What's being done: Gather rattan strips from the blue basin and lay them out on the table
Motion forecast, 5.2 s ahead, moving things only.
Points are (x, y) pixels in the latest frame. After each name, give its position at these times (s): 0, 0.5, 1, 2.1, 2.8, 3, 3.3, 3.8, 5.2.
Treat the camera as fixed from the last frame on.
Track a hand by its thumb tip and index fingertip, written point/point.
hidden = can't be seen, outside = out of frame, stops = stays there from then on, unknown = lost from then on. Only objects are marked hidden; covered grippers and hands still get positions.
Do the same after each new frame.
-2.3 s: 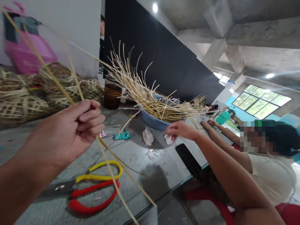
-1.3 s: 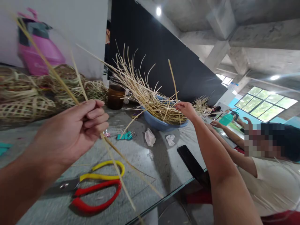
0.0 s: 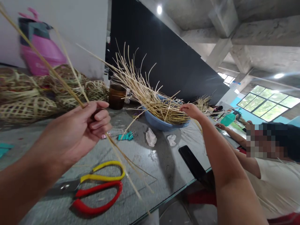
thin curved rattan strip: hidden hidden hidden (188, 104) (192, 89) (193, 85) (213, 92) (123, 129) hidden
left hand: (102, 108)/(104, 107) (103, 111)/(106, 110) (103, 110)/(106, 110) (101, 111)/(106, 108) (95, 108)/(101, 103) (103, 108)/(105, 104) (105, 112)/(112, 104) (92, 101)/(97, 97) (98, 107)/(102, 103)
right hand: (182, 111)/(179, 113) (180, 138)/(178, 140) (170, 123)/(167, 124) (189, 102)/(187, 106) unknown

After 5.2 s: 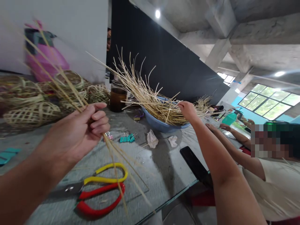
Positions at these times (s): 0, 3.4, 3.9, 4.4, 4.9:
right hand: (179, 105)/(177, 108) (175, 118)/(173, 119) (178, 107)/(176, 109) (164, 115)/(162, 116) (158, 113)/(156, 114)

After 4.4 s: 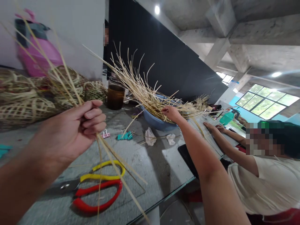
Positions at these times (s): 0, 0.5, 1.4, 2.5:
long rattan strip: hidden (157, 110) (182, 69) (113, 116)
right hand: (162, 114)/(160, 114) (156, 111)/(154, 112) (177, 72)/(172, 72) (121, 127)/(117, 129)

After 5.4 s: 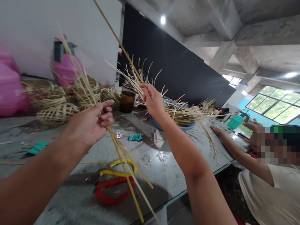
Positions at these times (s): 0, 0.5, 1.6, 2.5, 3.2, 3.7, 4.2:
bundle of rattan strips: (103, 119) (103, 118) (99, 118) (103, 119) (107, 122) (111, 124) (116, 127)
wide rattan strip: (126, 53) (118, 98) hidden hidden hidden hidden hidden
thin rattan strip: hidden hidden hidden hidden (183, 103) (154, 134) (144, 149)
left hand: (105, 105)/(110, 100) (106, 110)/(110, 106) (102, 108)/(104, 105) (106, 112)/(108, 108) unknown
right hand: (143, 88)/(136, 87) (130, 105)/(123, 102) (172, 102)/(169, 105) (168, 122)/(165, 122) (183, 103)/(180, 105) (167, 135)/(164, 136) (150, 144)/(147, 144)

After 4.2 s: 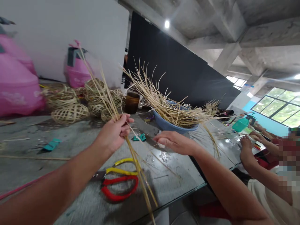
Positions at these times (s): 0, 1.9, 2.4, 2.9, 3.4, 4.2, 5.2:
pale rattan strip: hidden hidden hidden hidden (167, 117) (140, 106) hidden

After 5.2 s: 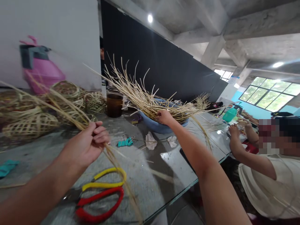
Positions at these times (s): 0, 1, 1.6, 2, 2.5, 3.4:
bundle of rattan strips: (97, 136) (98, 137) (98, 136) (97, 136) (98, 137) (102, 141)
left hand: (99, 125)/(99, 125) (102, 126)/(101, 126) (101, 125)/(100, 124) (100, 126)/(100, 125) (101, 127)/(102, 125) (112, 128)/(105, 130)
right hand: (156, 119)/(155, 118) (158, 113)/(158, 113) (165, 119)/(165, 120) (174, 118)/(177, 117) (184, 130)/(184, 129) (153, 156)/(152, 158)

